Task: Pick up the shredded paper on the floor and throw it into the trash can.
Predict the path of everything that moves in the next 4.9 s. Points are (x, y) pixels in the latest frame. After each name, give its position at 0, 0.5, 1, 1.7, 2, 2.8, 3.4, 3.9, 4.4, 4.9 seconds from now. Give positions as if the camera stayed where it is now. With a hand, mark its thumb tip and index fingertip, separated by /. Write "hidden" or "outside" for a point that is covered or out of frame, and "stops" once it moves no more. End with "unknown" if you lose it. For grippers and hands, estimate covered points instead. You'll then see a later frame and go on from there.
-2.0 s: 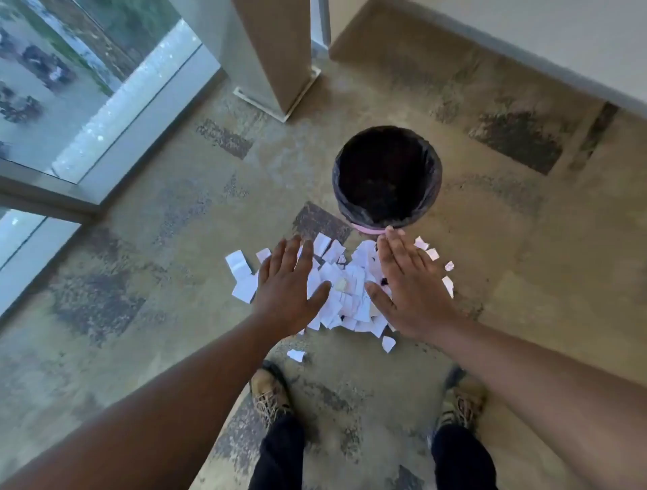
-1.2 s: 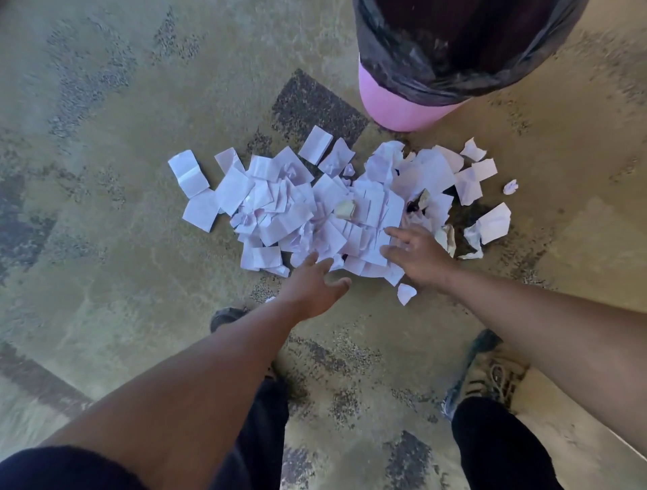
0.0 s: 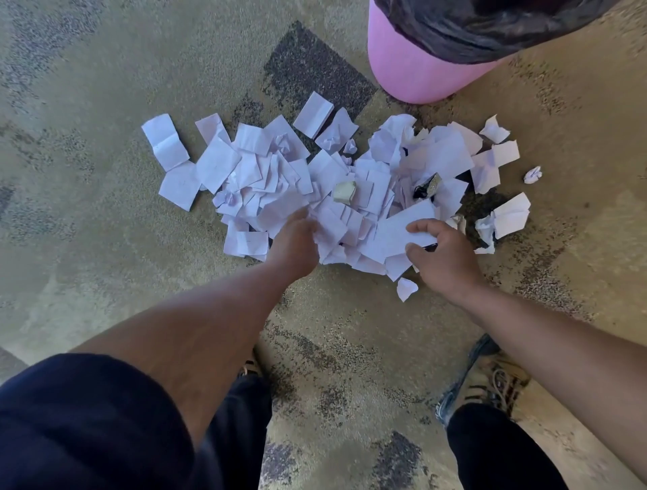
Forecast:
handful of white paper scraps: (402, 229) (400, 236) (395, 245) (428, 173) outside outside stops
handful of white paper scraps: hidden hidden hidden hidden (410, 218) (410, 218) (368, 237) (375, 238) (377, 243) (357, 243)
left hand: (308, 244)/(317, 235) (343, 259)/(346, 251) (335, 251)/(341, 250) (411, 177)/(414, 163) outside (389, 123)/(408, 111) (367, 235)/(346, 197) (371, 244)/(367, 224) (359, 238)/(366, 233) (329, 228)/(323, 227)
right hand: (411, 243)/(407, 230) (415, 243)/(425, 210) (414, 253)/(407, 243) (432, 187)/(427, 167) outside (476, 93)/(457, 93) (363, 242)/(377, 216) (376, 248)/(376, 230) (387, 255)/(382, 234) (405, 257)/(403, 228)

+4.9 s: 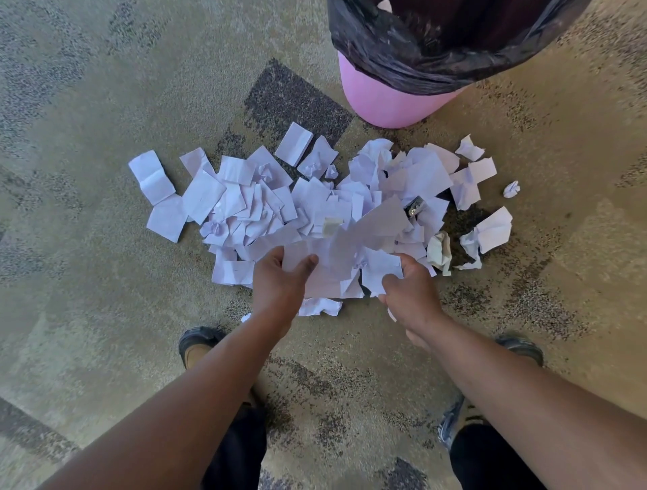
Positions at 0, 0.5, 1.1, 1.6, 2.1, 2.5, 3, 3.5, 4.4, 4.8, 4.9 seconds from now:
handful of white paper scraps: (342, 267) (334, 274) (377, 201) outside (416, 18) stops
paper scraps with dark wrapper: hidden hidden hidden hidden hidden (384, 230) (384, 230) (374, 243) (370, 218) (388, 178) (424, 102)
left hand: (311, 255)/(306, 254) (308, 268)/(311, 258) (343, 201)/(343, 182) outside (388, 0)/outside (345, 211)/(343, 181) (367, 241)/(350, 195) (372, 246)/(367, 226) (369, 225)/(375, 204) (389, 174)/(389, 158) (419, 112)/(429, 85)
right hand: (389, 278)/(387, 249) (362, 265)/(355, 265) (396, 198)/(406, 172) outside (443, 9)/outside (413, 191)/(405, 182) (382, 248)/(403, 193) (377, 243)/(378, 243) (398, 209)/(391, 188) (419, 187)/(423, 163) (454, 127)/(472, 101)

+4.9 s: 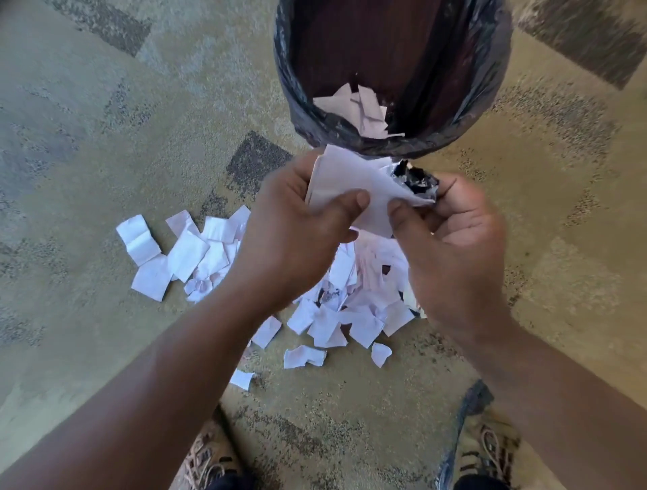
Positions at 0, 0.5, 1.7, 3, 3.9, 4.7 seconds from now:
paper scraps with dark wrapper: (366, 187) (406, 71) (355, 116) (355, 116) (355, 116) hidden
handful of white paper scraps: hidden (348, 258) (345, 259) (365, 323) (343, 297) (372, 109)
left hand: (361, 196)/(364, 180) (385, 91)/(397, 72) (290, 292)/(290, 277) (309, 296)/(303, 287) (330, 305)/(311, 289) (335, 93)/(364, 55)
right hand: (393, 205)/(399, 190) (432, 86)/(424, 49) (357, 273)/(353, 268) (369, 346)/(370, 326) (358, 328)/(358, 298) (408, 109)/(397, 63)

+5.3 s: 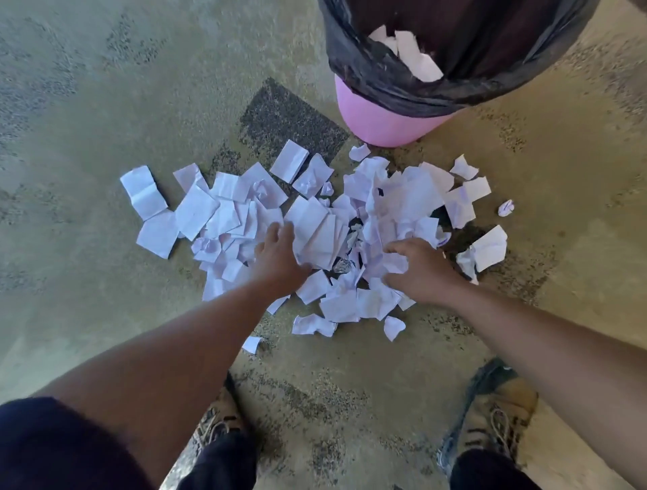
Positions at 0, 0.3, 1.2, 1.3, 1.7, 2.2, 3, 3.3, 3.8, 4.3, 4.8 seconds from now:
handful of white paper scraps: (339, 242) (337, 244) (335, 250) (335, 250) (332, 243) (339, 243) (398, 170) outside (416, 52) stops
handful of crumpled paper scraps: hidden hidden hidden hidden hidden hidden (389, 273) (389, 273) (389, 273) (389, 273) (371, 278)
left hand: (311, 267)/(287, 222) (334, 266)/(298, 223) (335, 270)/(337, 267) (330, 271)/(329, 272) (312, 244)/(306, 243) (329, 250)/(316, 231) (339, 169)/(371, 145) outside (407, 11)/outside (333, 286)/(328, 247) (353, 303)/(349, 279)
right hand: (382, 278)/(386, 244) (355, 281)/(375, 233) (337, 284)/(332, 264) (337, 275)/(341, 258) (356, 247)/(367, 226) (342, 261)/(347, 241) (414, 184)/(433, 147) outside (473, 6)/outside (427, 270)/(437, 246) (382, 295)/(373, 274)

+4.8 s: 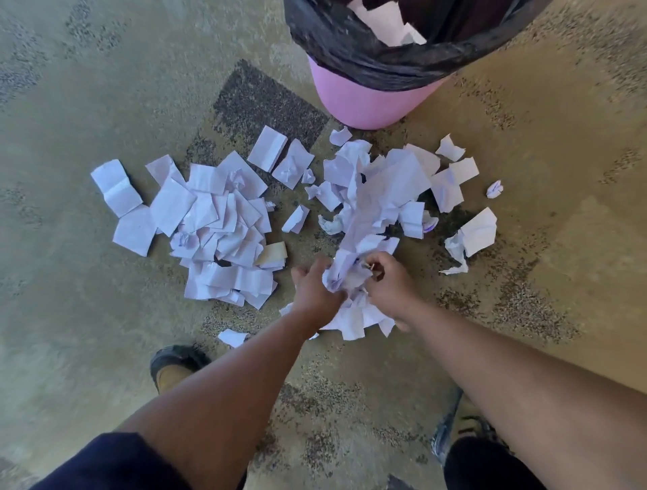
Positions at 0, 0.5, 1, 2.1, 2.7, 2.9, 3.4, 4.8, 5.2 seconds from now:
handful of crumpled paper scraps: (354, 268) (346, 262) (373, 153) (382, 24) (382, 24) (382, 24) (382, 24) hidden hidden
left hand: (339, 294)/(334, 270) (333, 285)/(349, 269) (347, 193)/(364, 140) (326, 42)/(341, 26) (288, 278)/(279, 243) (283, 272)/(292, 264) (298, 269)/(323, 244) (332, 291)/(333, 294) (294, 291)/(307, 261)
right hand: (369, 285)/(359, 264) (330, 271)/(342, 251) (354, 185)/(375, 145) (429, 17)/(406, 9) (343, 271)/(365, 235) (335, 271)/(345, 248) (370, 265)/(372, 241) (335, 287)/(340, 277) (344, 282)/(351, 271)

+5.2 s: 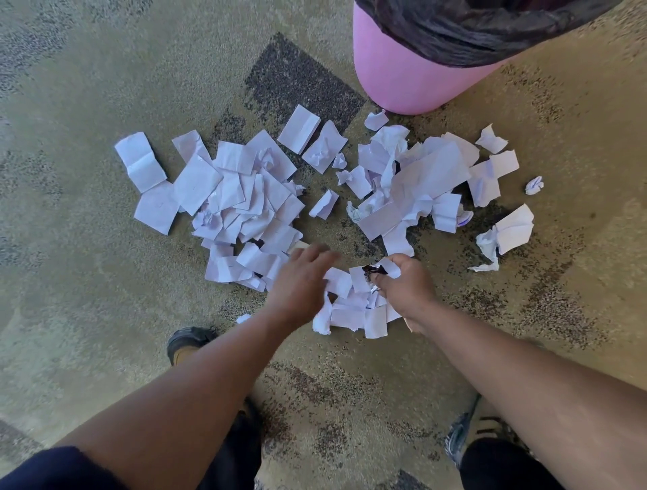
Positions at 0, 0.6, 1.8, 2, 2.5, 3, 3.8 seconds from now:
white and cream paper scraps: (364, 288) (359, 286) (361, 290) (353, 299) (351, 301) (354, 294) outside
left hand: (319, 279)/(334, 249) (303, 251)/(307, 244) (376, 294)/(379, 275) (364, 302)/(366, 287) (335, 316)/(315, 283) (364, 296)/(360, 286) outside
right hand: (371, 273)/(378, 262) (377, 263)/(387, 255) (391, 248)/(361, 258) (389, 258)/(365, 261) (378, 308)/(403, 282) (361, 290)/(358, 282) outside

